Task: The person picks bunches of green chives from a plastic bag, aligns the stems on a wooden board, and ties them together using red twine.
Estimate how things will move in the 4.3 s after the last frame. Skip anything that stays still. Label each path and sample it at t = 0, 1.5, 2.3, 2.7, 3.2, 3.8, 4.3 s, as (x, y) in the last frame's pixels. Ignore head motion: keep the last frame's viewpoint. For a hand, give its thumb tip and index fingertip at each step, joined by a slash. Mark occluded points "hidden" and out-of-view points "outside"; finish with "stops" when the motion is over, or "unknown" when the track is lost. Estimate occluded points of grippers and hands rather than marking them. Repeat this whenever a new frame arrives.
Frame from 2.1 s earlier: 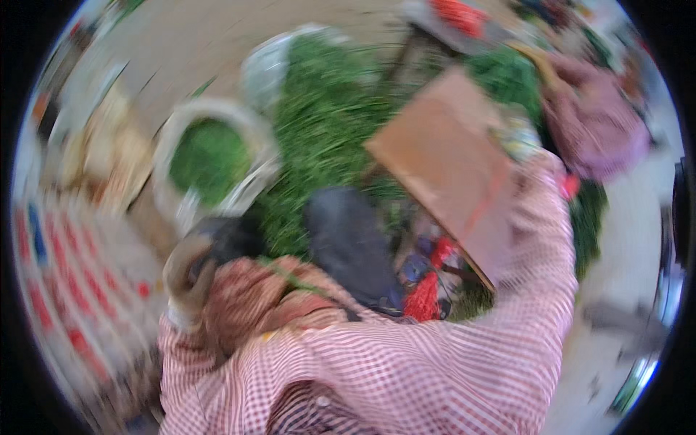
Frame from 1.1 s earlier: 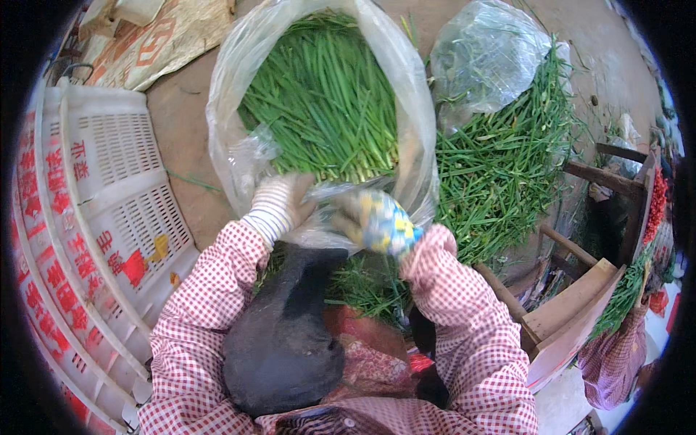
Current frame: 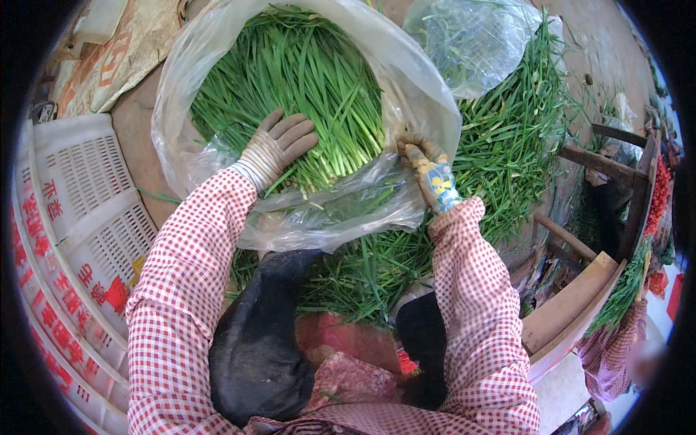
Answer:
bunch of green chives: (310, 114) (295, 108) (261, 110) (264, 119) (300, 98) (344, 97) (384, 142)
left hand: (289, 150)/(316, 138) (295, 117)/(310, 127) (255, 144)/(274, 138) (254, 156)/(271, 146) (355, 202)/(332, 139) (310, 151)/(311, 129) (326, 135)/(345, 105)
right hand: (405, 145)/(398, 139) (343, 129)/(337, 124) (269, 160)/(301, 144) (262, 173)/(308, 144) (290, 169)/(304, 126) (406, 130)/(340, 124) (486, 219)/(378, 195)

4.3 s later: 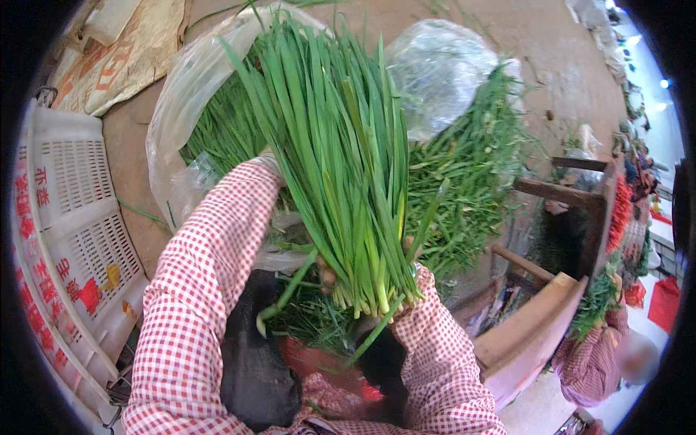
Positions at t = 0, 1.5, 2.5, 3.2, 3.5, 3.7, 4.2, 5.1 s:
bunch of green chives: (343, 174) (596, 399) hidden hidden hidden hidden hidden hidden
left hand: (298, 170)/(317, 144) (555, 426)/(571, 395) (418, 357)/(428, 342) (476, 406)/(477, 388) (395, 335)/(393, 308) (449, 420)/(452, 386) (457, 413)/(459, 397) outside
right hand: (427, 237)/(336, 218) (565, 408)/(603, 391) unknown

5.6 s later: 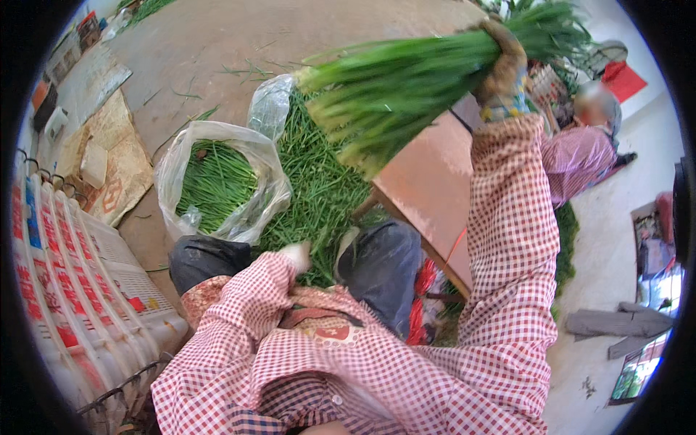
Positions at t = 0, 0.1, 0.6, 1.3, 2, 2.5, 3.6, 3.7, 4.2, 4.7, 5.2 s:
bunch of green chives: (430, 78) (442, 88) (445, 131) (446, 139) (437, 192) (444, 199) (433, 186) (436, 189) (444, 172) stops
left hand: (311, 262)/(310, 247) (312, 275)/(313, 244) (357, 158)/(357, 133) (366, 162)/(357, 83) (375, 218)/(378, 204) (439, 254)/(449, 246) (454, 268)/(460, 257) (435, 289)/(444, 278) (231, 207)/(235, 204) (240, 184)/(252, 161) (240, 190)/(256, 174)
right hand: (495, 25)/(482, 19) (501, 36)/(488, 27) (499, 83)/(485, 54) (486, 63)/(477, 41) (420, 189)/(423, 177) (486, 202)/(483, 195) (467, 243)/(482, 207) (467, 246)/(482, 207) (291, 159)/(296, 146) (269, 171)/(275, 169) (277, 177)/(281, 170)

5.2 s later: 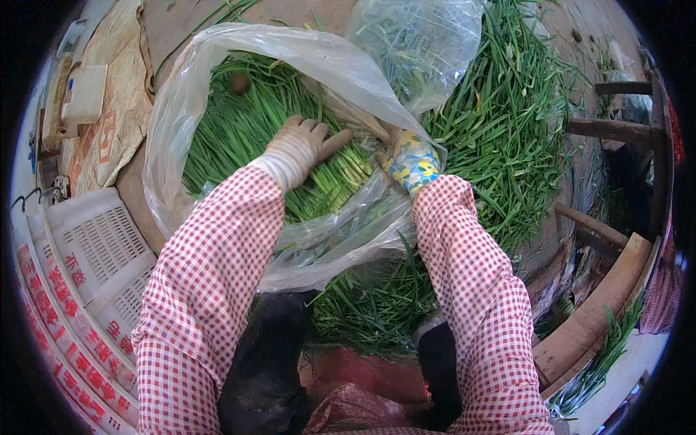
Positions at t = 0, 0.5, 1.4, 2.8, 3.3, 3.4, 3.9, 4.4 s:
large open translucent plastic bag of chives: (288, 152) (284, 162) (227, 288) stops
bunch of green chives: (299, 136) (281, 153) (270, 151) (308, 211) outside outside hidden hidden
left hand: (303, 163)/(342, 132) (285, 184)/(309, 159) (284, 180)/(298, 144) (294, 247)/(292, 207) outside/(409, 396) outside/(393, 427) unknown
right hand: (383, 150)/(393, 130) (387, 155)/(396, 137) (291, 172)/(298, 175) (441, 285)/(407, 246) outside/(455, 402) outside/(456, 421) unknown

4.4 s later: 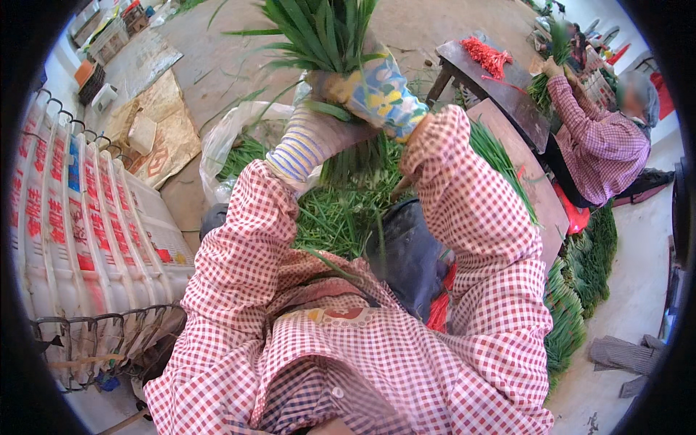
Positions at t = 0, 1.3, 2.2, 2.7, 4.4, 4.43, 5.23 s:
bunch of green chives: (343, 71) (425, 112) (390, 41) (378, 51) (267, 120) (272, 120) (244, 93)
left hand: (379, 132)/(368, 88) (365, 126)/(382, 97) (366, 104)/(385, 105) (356, 107)/(364, 102) (241, 90)/(253, 64) (242, 88)/(254, 63) (211, 62)/(224, 56)
right hand: (340, 77)/(333, 79) (467, 55)/outside outside outside (357, 172)/(348, 121) (356, 177)/(346, 133) (353, 195)/(360, 191)

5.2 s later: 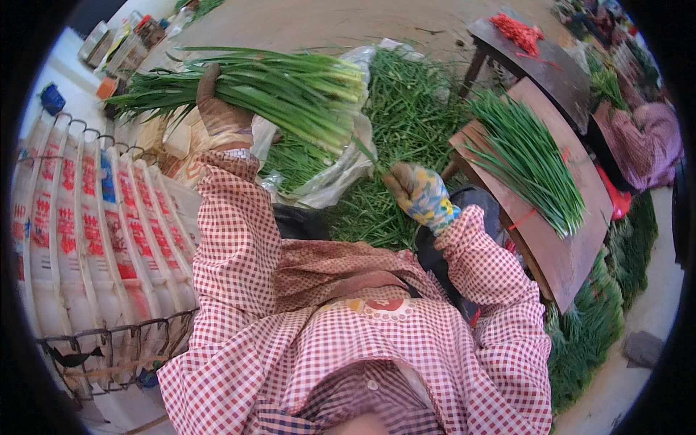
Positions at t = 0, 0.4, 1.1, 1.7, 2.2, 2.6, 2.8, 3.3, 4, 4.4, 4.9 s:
bunch of green chives: (526, 159) (526, 159) (526, 159) (526, 159) (526, 159) (526, 159) (526, 159) (526, 159) (495, 160) (501, 159) (502, 159)
bunch of green chives: (256, 92) (278, 89) (281, 135) (251, 98) (501, 102) (524, 121) (519, 122) (522, 123) (527, 142) stops
left hand: (213, 68)/(227, 59) (218, 75)/(239, 57) (220, 115)/(237, 79) (218, 75)/(235, 65) (479, 56)/(487, 42) (526, 130)/(533, 111) (522, 115)/(525, 115) (455, 71)/(465, 48) (527, 217)/(567, 173) (526, 214)/(562, 169) (527, 216)/(562, 169)
right hand: (387, 186)/(395, 181) (299, 162)/(307, 137) (377, 165)/(379, 145) (405, 168)/(419, 126) (513, 199)/(576, 133) (564, 227)/(588, 187) (553, 226)/(576, 187) (554, 222)/(574, 199) (554, 221)/(588, 196) (591, 217)/(589, 200) (574, 206)/(573, 201)

